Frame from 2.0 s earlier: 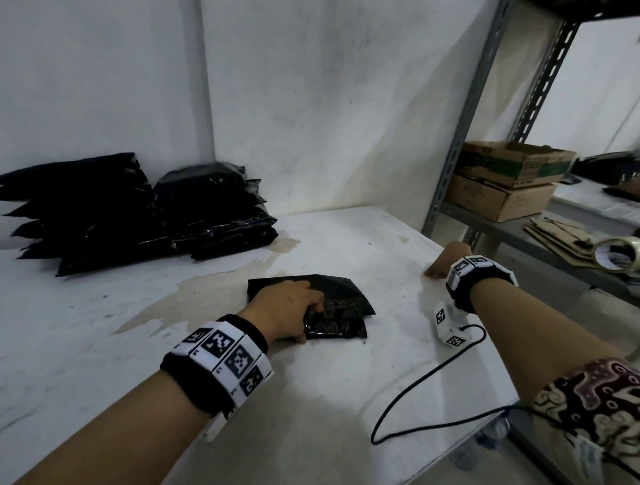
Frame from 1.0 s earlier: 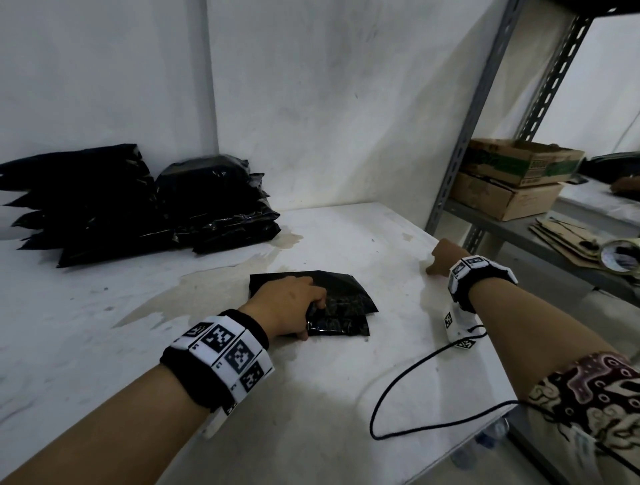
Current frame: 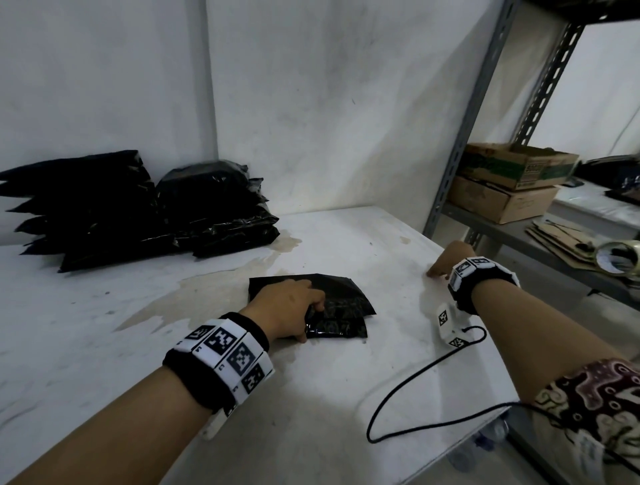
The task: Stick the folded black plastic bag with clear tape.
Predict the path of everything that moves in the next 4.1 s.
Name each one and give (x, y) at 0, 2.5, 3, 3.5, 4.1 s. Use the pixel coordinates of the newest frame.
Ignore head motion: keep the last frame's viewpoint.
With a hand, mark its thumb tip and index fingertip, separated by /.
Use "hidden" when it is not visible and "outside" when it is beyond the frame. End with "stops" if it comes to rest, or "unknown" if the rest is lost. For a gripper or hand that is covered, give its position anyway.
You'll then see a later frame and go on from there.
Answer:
strip of clear tape: hidden hidden hidden (386, 211) (370, 184)
right hand: (430, 275)/(444, 265) (419, 264)/(423, 259) (410, 235)/(409, 235) (396, 199)/(397, 198) (381, 158)/(384, 161)

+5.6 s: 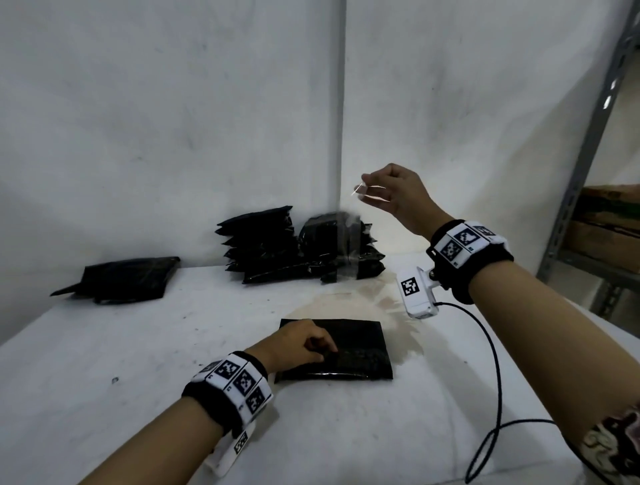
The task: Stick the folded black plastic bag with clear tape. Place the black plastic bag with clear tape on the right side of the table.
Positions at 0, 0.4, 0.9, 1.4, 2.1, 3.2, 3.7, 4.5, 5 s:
black plastic bag: (338, 349) (339, 348) (334, 351) (334, 351) (334, 351) (334, 351) (334, 351) (337, 335) (308, 306)
strip of clear tape: (349, 235) (352, 235) (345, 241) (327, 244) (330, 328) (333, 352) (333, 357) (337, 347) (317, 315)
left hand: (324, 356)/(337, 348) (329, 356)/(343, 342) (316, 283)/(344, 318) (304, 289)/(311, 290) (265, 328)/(260, 318) (269, 349)/(261, 336) (273, 361)/(269, 345) (294, 348)/(288, 337) (289, 325)/(298, 321)
right hand: (369, 181)/(377, 182) (367, 181)/(377, 181) (355, 167)/(363, 170) (368, 177)/(369, 180) (400, 318)/(404, 309) (401, 356)/(397, 353) (394, 362)/(397, 361) (379, 343)/(385, 336) (358, 298)/(375, 284)

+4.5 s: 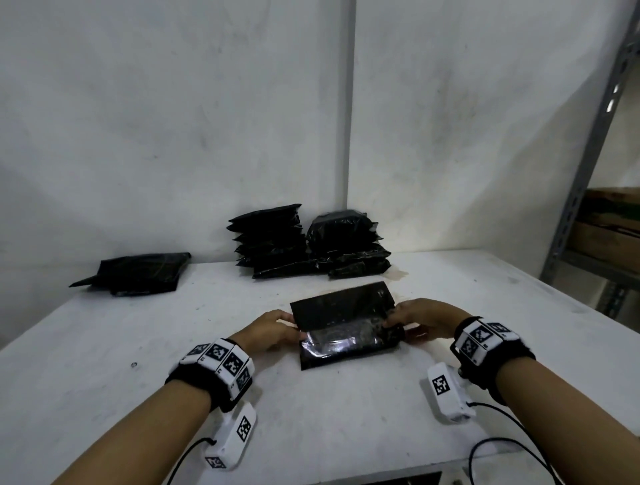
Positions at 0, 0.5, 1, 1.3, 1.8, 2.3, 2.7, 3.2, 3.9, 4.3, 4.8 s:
black plastic bag: (346, 325) (320, 296) (305, 288) (297, 285) (295, 282) (298, 281) (300, 274) (319, 264) (332, 257) (329, 257) (319, 261)
strip of clear tape: (346, 337) (328, 305) (315, 298) (308, 297) (304, 294) (306, 293) (308, 285) (323, 276) (330, 272) (329, 271) (322, 273)
left hand: (305, 337)/(299, 327) (301, 313)/(309, 310) (283, 301)/(294, 296) (279, 297)/(289, 292) (276, 290)/(288, 286) (281, 291)/(292, 288) (282, 287)/(292, 282) (275, 268)/(284, 269) (267, 285)/(259, 282) (267, 280)/(269, 277) (288, 284)/(289, 281)
right hand: (386, 334)/(392, 327) (367, 289)/(383, 276) (369, 283)/(360, 274) (367, 270)/(374, 262) (349, 274)/(355, 267) (348, 271)/(341, 278) (349, 263)/(338, 276) (328, 276)/(320, 273) (334, 273)/(328, 269) (331, 271)/(327, 267) (321, 273)/(316, 270)

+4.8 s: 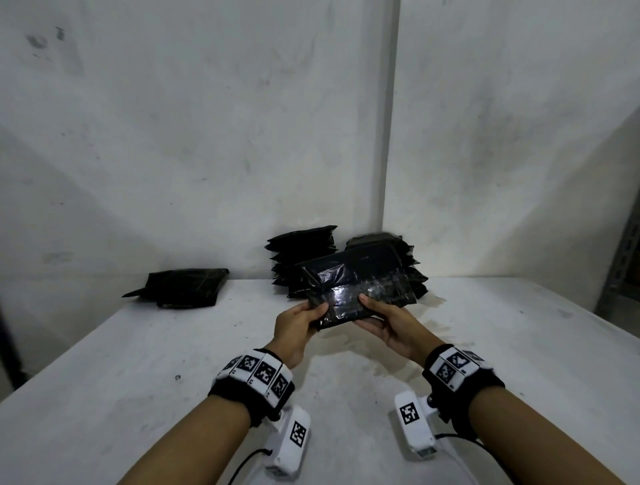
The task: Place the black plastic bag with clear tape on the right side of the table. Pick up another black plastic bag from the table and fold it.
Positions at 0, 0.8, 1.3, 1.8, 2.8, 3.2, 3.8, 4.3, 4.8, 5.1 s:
black plastic bag: (358, 284) (320, 292) (327, 291) (361, 230) (372, 234) stops
strip of clear tape: (360, 297) (331, 302) (327, 288) (358, 234) (373, 236) stops
black plastic bag: (182, 285) (182, 285) (182, 285) (182, 285) (182, 285) (181, 282) (202, 285) (270, 274) (355, 317) (376, 344)
left hand: (327, 307)/(327, 303) (306, 300)/(306, 303) (310, 277)/(319, 284) (338, 294)/(329, 286) (232, 292)/(215, 279) (164, 297)/(138, 302) (193, 277)/(188, 285) (262, 242)/(260, 253) (329, 298)/(337, 304) (348, 315)/(352, 319)
right hand: (361, 297)/(354, 294) (360, 290)/(379, 288) (341, 295)/(327, 277) (368, 241)/(355, 230) (271, 287)/(263, 281) (201, 315)/(201, 293) (207, 310)/(220, 289) (275, 275)/(271, 261) (375, 299)/(360, 306) (402, 308)/(386, 321)

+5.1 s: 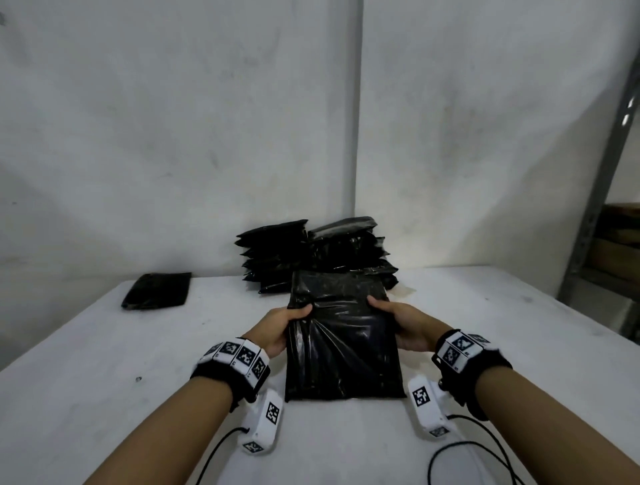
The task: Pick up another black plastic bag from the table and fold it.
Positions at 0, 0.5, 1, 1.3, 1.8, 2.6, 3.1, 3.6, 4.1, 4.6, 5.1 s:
black plastic bag: (342, 336) (315, 310) (318, 297) (321, 311) (309, 296) (330, 312) (327, 355) (326, 368) (326, 377) (342, 378) (386, 355)
left hand: (313, 308)/(319, 311) (306, 278)/(310, 280) (300, 266)/(307, 265) (289, 283)/(297, 284) (297, 265)/(300, 265) (298, 291)/(306, 298) (294, 318)/(295, 320) (277, 332)/(285, 331) (286, 356)/(287, 370) (323, 411)/(333, 366) (370, 381)/(380, 341)
right hand: (366, 299)/(352, 313) (354, 283)/(359, 276) (338, 281)/(338, 283) (342, 283)/(339, 286) (326, 268)/(329, 270) (352, 279)/(337, 286) (349, 311)/(353, 317) (363, 327)/(355, 322) (368, 359)/(359, 364) (373, 369)/(359, 360) (421, 350)/(408, 343)

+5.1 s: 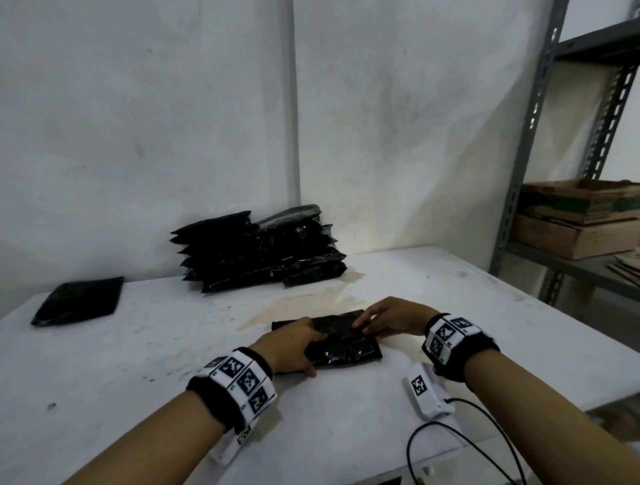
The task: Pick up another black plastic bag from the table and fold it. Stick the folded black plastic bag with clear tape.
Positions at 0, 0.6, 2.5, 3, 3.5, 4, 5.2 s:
black plastic bag: (332, 342) (368, 326) (408, 314) (410, 314) (409, 314) (409, 315) (290, 354)
strip of clear tape: hidden hidden hidden hidden (455, 246) (439, 206) (287, 240)
left hand: (316, 371)/(326, 329) (353, 353)/(374, 322) (391, 333)/(413, 319) (386, 332)/(411, 323) (393, 333)/(415, 318) (393, 334)/(415, 318) (290, 347)/(292, 355)
right hand: (366, 333)/(354, 327) (400, 321)/(396, 314) unknown

